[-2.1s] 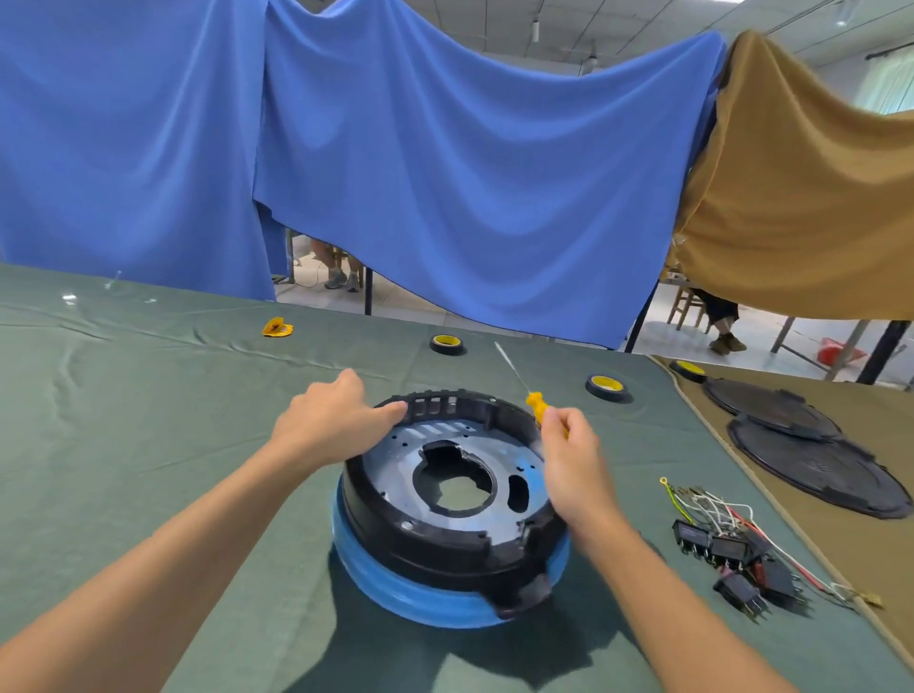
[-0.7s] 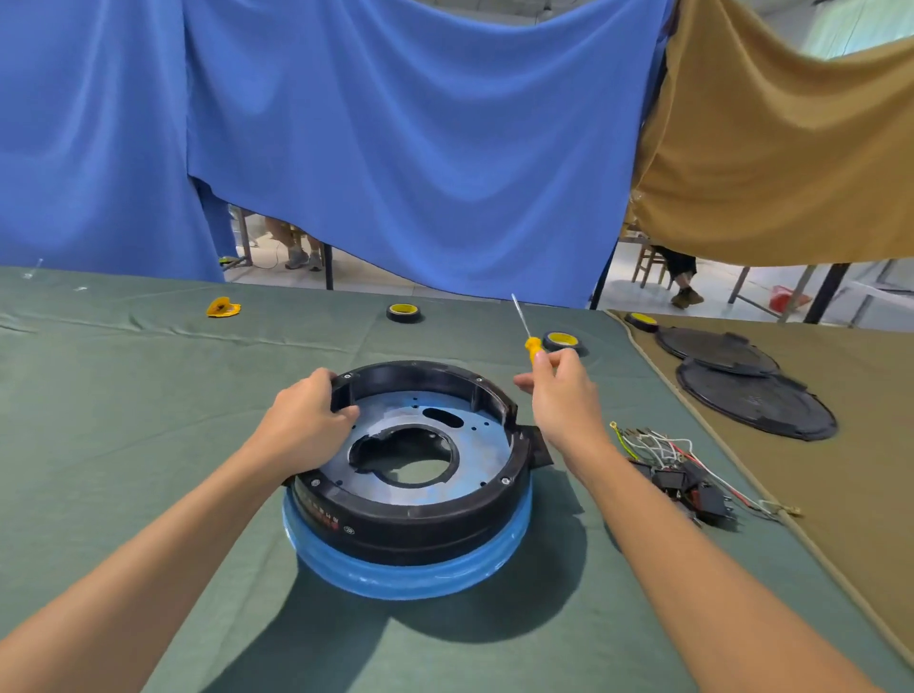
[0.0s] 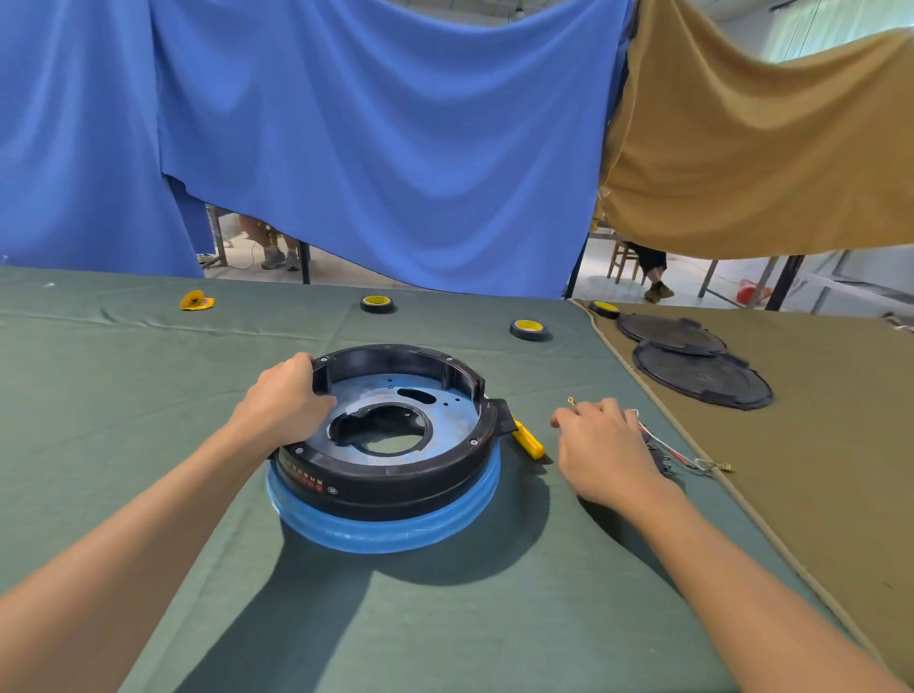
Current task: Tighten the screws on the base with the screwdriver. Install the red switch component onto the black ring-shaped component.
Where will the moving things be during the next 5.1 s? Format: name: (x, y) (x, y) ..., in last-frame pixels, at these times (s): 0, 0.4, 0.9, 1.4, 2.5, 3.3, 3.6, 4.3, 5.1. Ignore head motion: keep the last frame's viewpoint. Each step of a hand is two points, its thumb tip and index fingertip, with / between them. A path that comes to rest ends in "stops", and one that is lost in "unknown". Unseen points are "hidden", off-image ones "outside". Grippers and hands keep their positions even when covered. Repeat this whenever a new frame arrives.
black ring housing on blue base: (386, 443) (385, 444) (386, 445) (386, 446) (375, 450) (375, 450) (375, 450) (375, 450) (378, 425)
red and black rocker switch: hidden hidden (548, 433) (496, 387) (385, 340) (374, 343) (374, 342) (295, 341) (247, 429)
left hand: (329, 394)/(312, 379) (327, 392)/(314, 377) (323, 392)/(315, 371) (322, 392)/(316, 369) (378, 346)/(386, 332) (372, 349)/(380, 335) (371, 347)/(379, 333) (300, 345)/(311, 327) (263, 440)/(265, 415)
right hand: (565, 429)/(557, 422) (575, 436)/(557, 421) (548, 434)/(533, 414) (502, 392)/(502, 346) (380, 367)/(396, 293) (378, 374)/(391, 307) (375, 376)/(387, 318) (348, 364)/(356, 345) (313, 460)/(306, 454)

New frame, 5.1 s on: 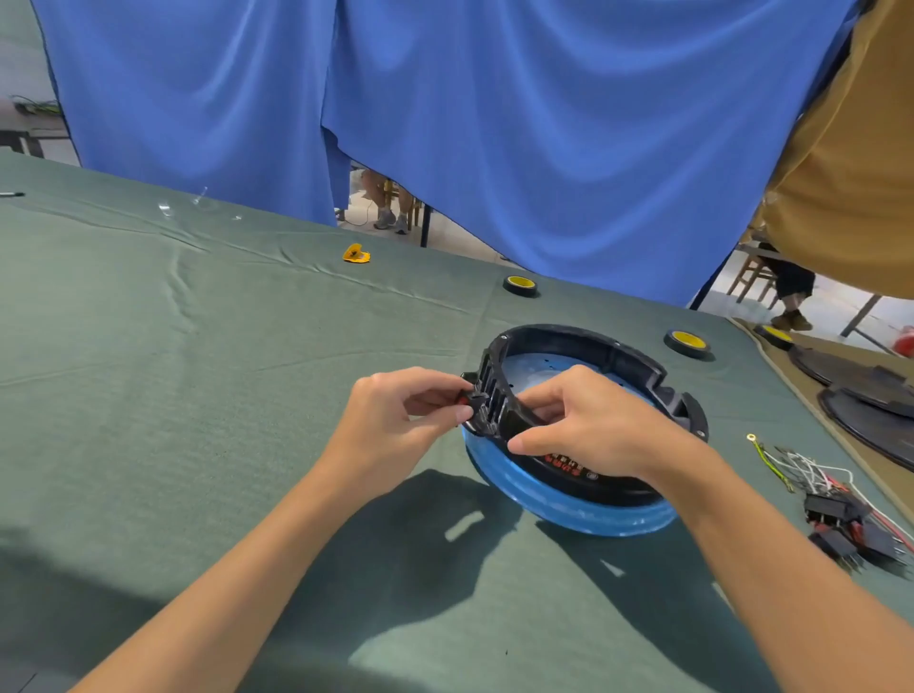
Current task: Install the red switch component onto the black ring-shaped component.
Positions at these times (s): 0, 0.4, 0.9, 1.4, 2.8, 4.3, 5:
black ring housing on blue base: (583, 426) (584, 419) (587, 414) (595, 414) (591, 404) (582, 405) (582, 405)
red and black rocker switch: (477, 404) (503, 412) (526, 423) (549, 426) (649, 447) (642, 446) (638, 443)
left hand: (460, 412)/(475, 390) (485, 421)/(492, 397) (518, 431)/(522, 406) (543, 434)/(541, 415) (650, 414)/(617, 428) (614, 440)/(605, 411) (611, 441)/(601, 412)
right hand: (508, 445)/(497, 436) (523, 443)/(506, 431) (549, 442)/(528, 432) (569, 444)/(541, 435) (632, 455)/(652, 448) (644, 434)/(634, 413) (633, 455)/(629, 417)

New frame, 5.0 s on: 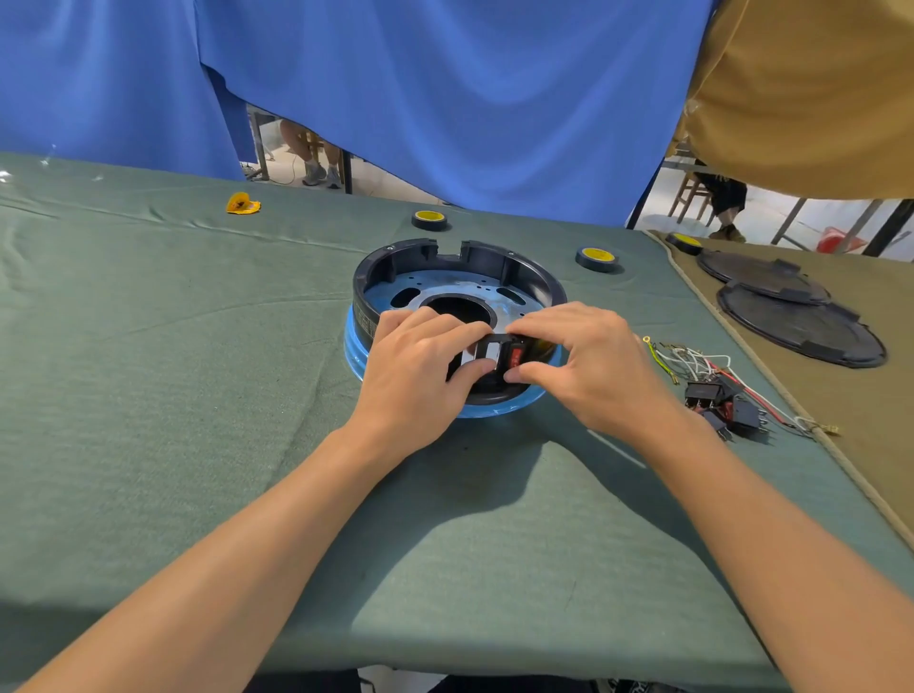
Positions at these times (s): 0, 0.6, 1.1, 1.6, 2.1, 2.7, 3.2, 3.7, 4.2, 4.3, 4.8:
black ring housing on blue base: (456, 326) (455, 327) (457, 327) (457, 325) (461, 324) (483, 311) (475, 310) (436, 317) stops
red and black rocker switch: (514, 356) (516, 355) (513, 361) (513, 355) (513, 357) (532, 304) (519, 312) (505, 349) (505, 346) stops
left hand: (486, 357)/(478, 331) (485, 357)/(479, 332) (485, 359)/(479, 332) (487, 355)/(480, 328) (487, 334)/(486, 328) (509, 269)/(513, 282) (532, 285)/(503, 289) (516, 324)/(483, 319) (491, 337)/(497, 317) (494, 337)/(492, 320) (504, 338)/(473, 339)
right hand: (509, 368)/(504, 331) (511, 361)/(503, 326) (514, 338)/(499, 329) (511, 362)/(499, 321) (509, 341)/(496, 323) (558, 288)/(540, 268) (548, 284)/(532, 267) (524, 326)/(504, 311) (505, 334)/(493, 311) (507, 334)/(495, 310) (506, 346)/(498, 307)

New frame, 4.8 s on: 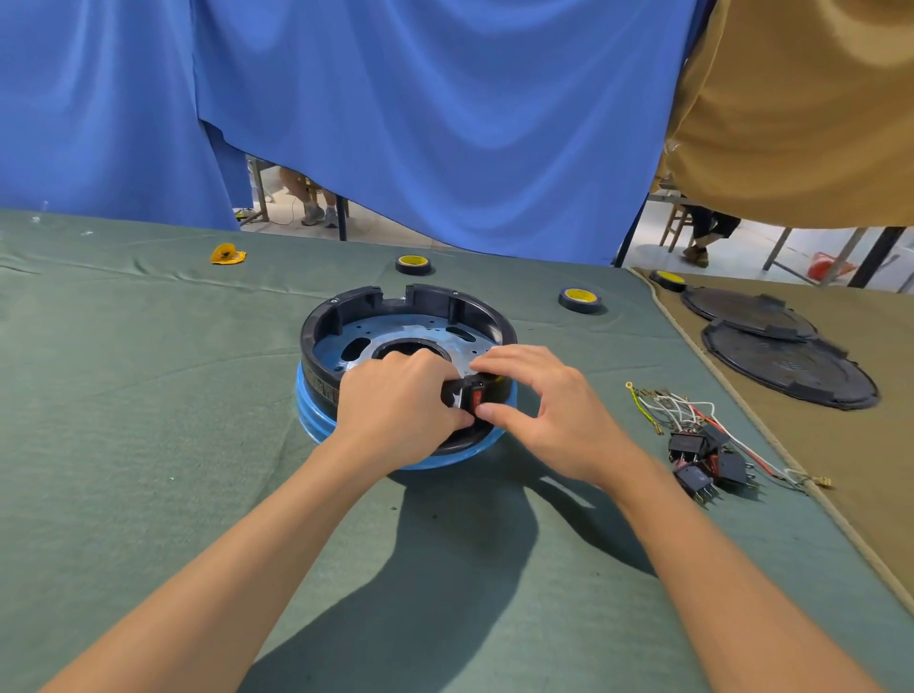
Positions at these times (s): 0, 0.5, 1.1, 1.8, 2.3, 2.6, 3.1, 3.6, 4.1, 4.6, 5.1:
red and black rocker switch: (478, 399) (493, 389) (500, 387) hidden hidden hidden hidden hidden hidden hidden hidden
red and black rocker switch: (687, 446) (670, 433) (649, 416) (517, 394) (502, 386) (503, 386) (504, 392) (508, 392) (523, 384) stops
left hand: (477, 394)/(446, 395) (482, 384)/(455, 396) (483, 394)/(468, 353) (493, 392)/(487, 386) (488, 404)/(483, 400) (493, 403)/(482, 405) (504, 403)/(485, 399) (487, 391)/(488, 371) (498, 374)/(521, 356) (497, 377)/(512, 358) (490, 380)/(502, 358)
right hand: (479, 404)/(470, 362) (624, 398)/(619, 389) (630, 411)/(623, 367) (513, 406)/(502, 370) (509, 399)/(514, 337) (508, 397)/(515, 339) (508, 398)/(514, 345) (492, 408)/(514, 390) (493, 402)/(529, 395) (497, 403)/(526, 393) (496, 409)/(521, 383)

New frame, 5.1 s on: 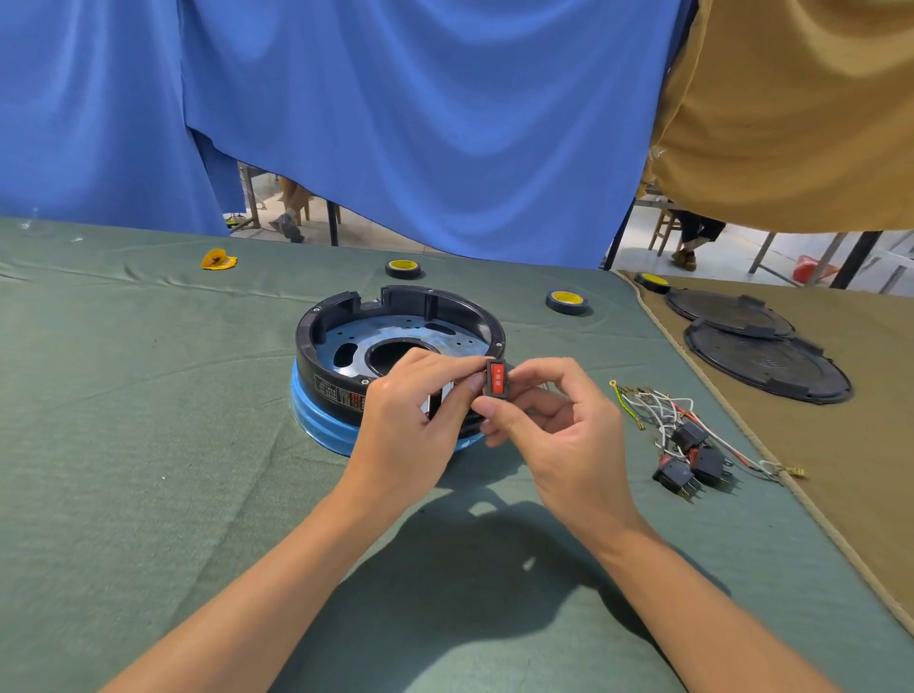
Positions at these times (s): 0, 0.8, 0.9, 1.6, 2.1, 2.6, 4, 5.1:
red and black rocker switch: (497, 377) (530, 385) (535, 381) (485, 396) (473, 398) (469, 392) stops
left hand: (473, 377)/(486, 355) (454, 374)/(446, 361) (459, 373)/(449, 368) (457, 371)/(452, 360) (453, 369)/(453, 366) (460, 381)/(452, 379) (470, 360)/(459, 357) (475, 365)/(477, 357)
right hand: (479, 403)/(502, 378) (511, 410)/(529, 368) (521, 399)/(535, 365) (481, 416)/(483, 383) (470, 410)/(465, 375) (465, 406)/(470, 387) (498, 354)/(490, 348) (489, 382)/(498, 380)

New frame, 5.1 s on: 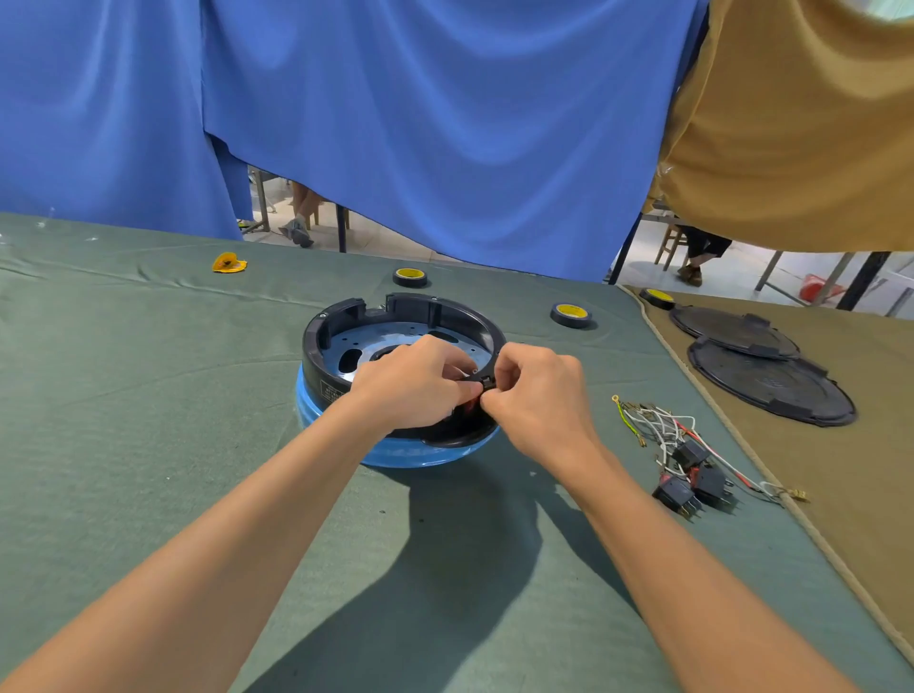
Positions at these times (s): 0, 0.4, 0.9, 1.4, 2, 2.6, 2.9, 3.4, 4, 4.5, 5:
yellow-handled screwdriver: (548, 401) (551, 405) (560, 425) (538, 419) (521, 379) (522, 374) (519, 394) (497, 422) (514, 426) (537, 398) (507, 416)
red and black rocker switch: (486, 398) (487, 399) (458, 397) (456, 396) (453, 400) (450, 403) (451, 400) (464, 394) (478, 387) (475, 390) (463, 401)
red and black rocker switch: (473, 402) (470, 403) (437, 399) (435, 399) (433, 406) (427, 406) (429, 404) hidden hidden (430, 393) (433, 395)
left hand: (478, 376)/(480, 369) (474, 378)/(476, 385) (444, 379)/(459, 364) (447, 375)/(458, 364) (459, 376)/(458, 357) (457, 372)/(450, 372) (454, 369)/(440, 379) (445, 380)/(440, 399) (485, 400)/(489, 369) (461, 401)/(459, 344) (443, 398)/(444, 376)
right hand: (491, 394)/(500, 392) (543, 406)/(561, 405) (543, 428)/(552, 430) (526, 415)/(512, 411) (508, 380)/(484, 384) (505, 378)/(497, 394) (454, 404)/(488, 408) (466, 401)/(480, 395) (508, 389)/(487, 360) (476, 389)/(480, 378) (453, 409)/(460, 395)

